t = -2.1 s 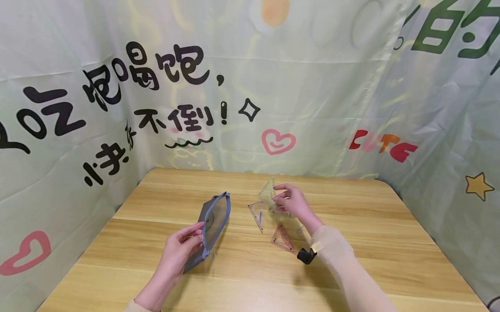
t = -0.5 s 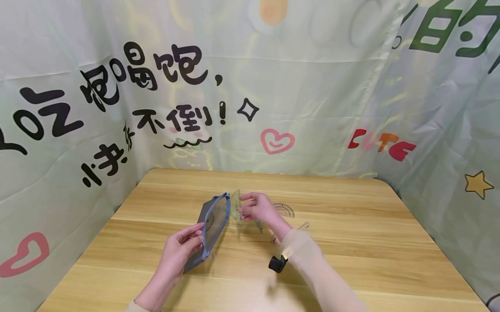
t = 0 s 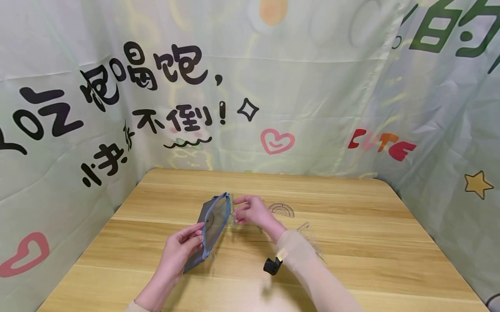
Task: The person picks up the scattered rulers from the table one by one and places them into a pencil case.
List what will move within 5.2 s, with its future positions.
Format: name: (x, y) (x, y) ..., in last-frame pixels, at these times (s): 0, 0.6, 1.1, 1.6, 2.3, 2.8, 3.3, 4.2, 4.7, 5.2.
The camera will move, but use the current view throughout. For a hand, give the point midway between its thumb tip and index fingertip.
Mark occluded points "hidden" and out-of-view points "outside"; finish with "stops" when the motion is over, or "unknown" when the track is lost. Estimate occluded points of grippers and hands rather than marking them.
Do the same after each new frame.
green triangle ruler: (230, 209) (221, 214) (219, 216) (217, 218) (216, 219) (212, 224) stops
right hand: (237, 210) (231, 213) (228, 214) (226, 215) (225, 216) (226, 215) (231, 214) (240, 214) (249, 215) (262, 214)

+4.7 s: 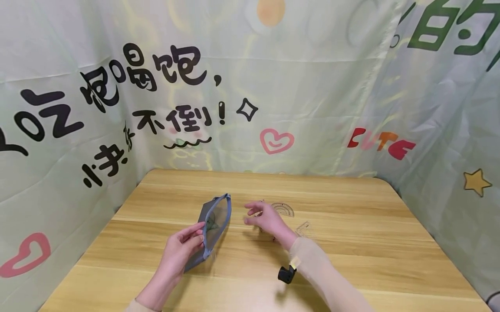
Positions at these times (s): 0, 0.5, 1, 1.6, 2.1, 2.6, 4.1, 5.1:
left hand: (207, 232) (206, 232) (201, 234) stops
right hand: (248, 215) (262, 213) (271, 212) (285, 210) (294, 211) (303, 215) (310, 230) (313, 230)

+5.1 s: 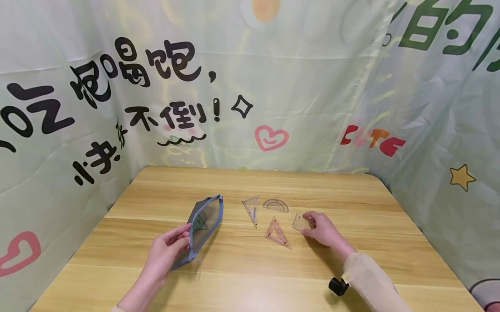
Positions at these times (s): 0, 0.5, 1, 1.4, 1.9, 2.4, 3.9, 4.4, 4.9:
clear triangle ruler with oval hole: (302, 224) (301, 223) (301, 223) (301, 222) (302, 223) (301, 223) (293, 218) (284, 212) (275, 209)
right hand: (307, 226) (308, 226) (307, 226) (306, 225) (310, 224) (310, 224) (299, 209) (289, 203) (282, 201)

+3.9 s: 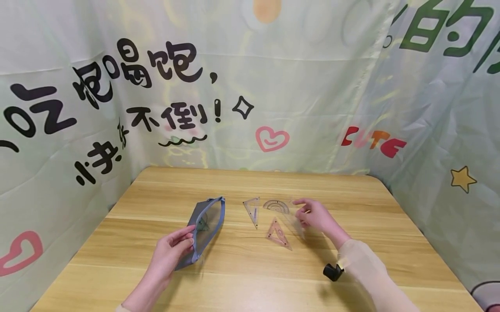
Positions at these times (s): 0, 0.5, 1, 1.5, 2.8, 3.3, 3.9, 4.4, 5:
clear triangle ruler with oval hole: (294, 218) (284, 213) (276, 210) (269, 209) (250, 208) (238, 210) (228, 213) (221, 215) (217, 217)
right hand: (300, 209) (290, 204) (282, 202) (278, 201) (255, 200) (242, 203) (233, 210) (228, 213) (226, 213)

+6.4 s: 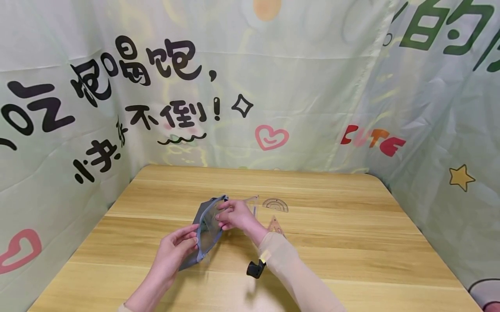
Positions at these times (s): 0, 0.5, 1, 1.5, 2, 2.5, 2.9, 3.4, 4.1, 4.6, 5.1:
right hand: (220, 214) (223, 213) (227, 212) (231, 210) (236, 206) (241, 204) (246, 201) (253, 198) (260, 194) (266, 193) (271, 195)

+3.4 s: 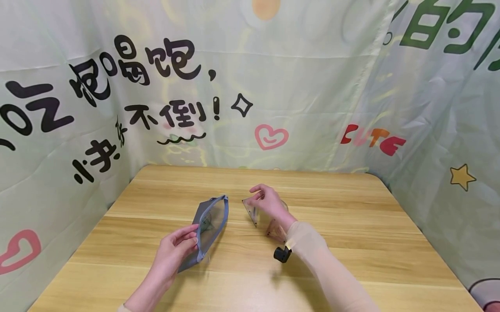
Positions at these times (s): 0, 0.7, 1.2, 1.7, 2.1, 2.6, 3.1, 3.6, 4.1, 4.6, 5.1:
right hand: (253, 197) (260, 194) (266, 193) (271, 195) (273, 198) (275, 201) (278, 203) stops

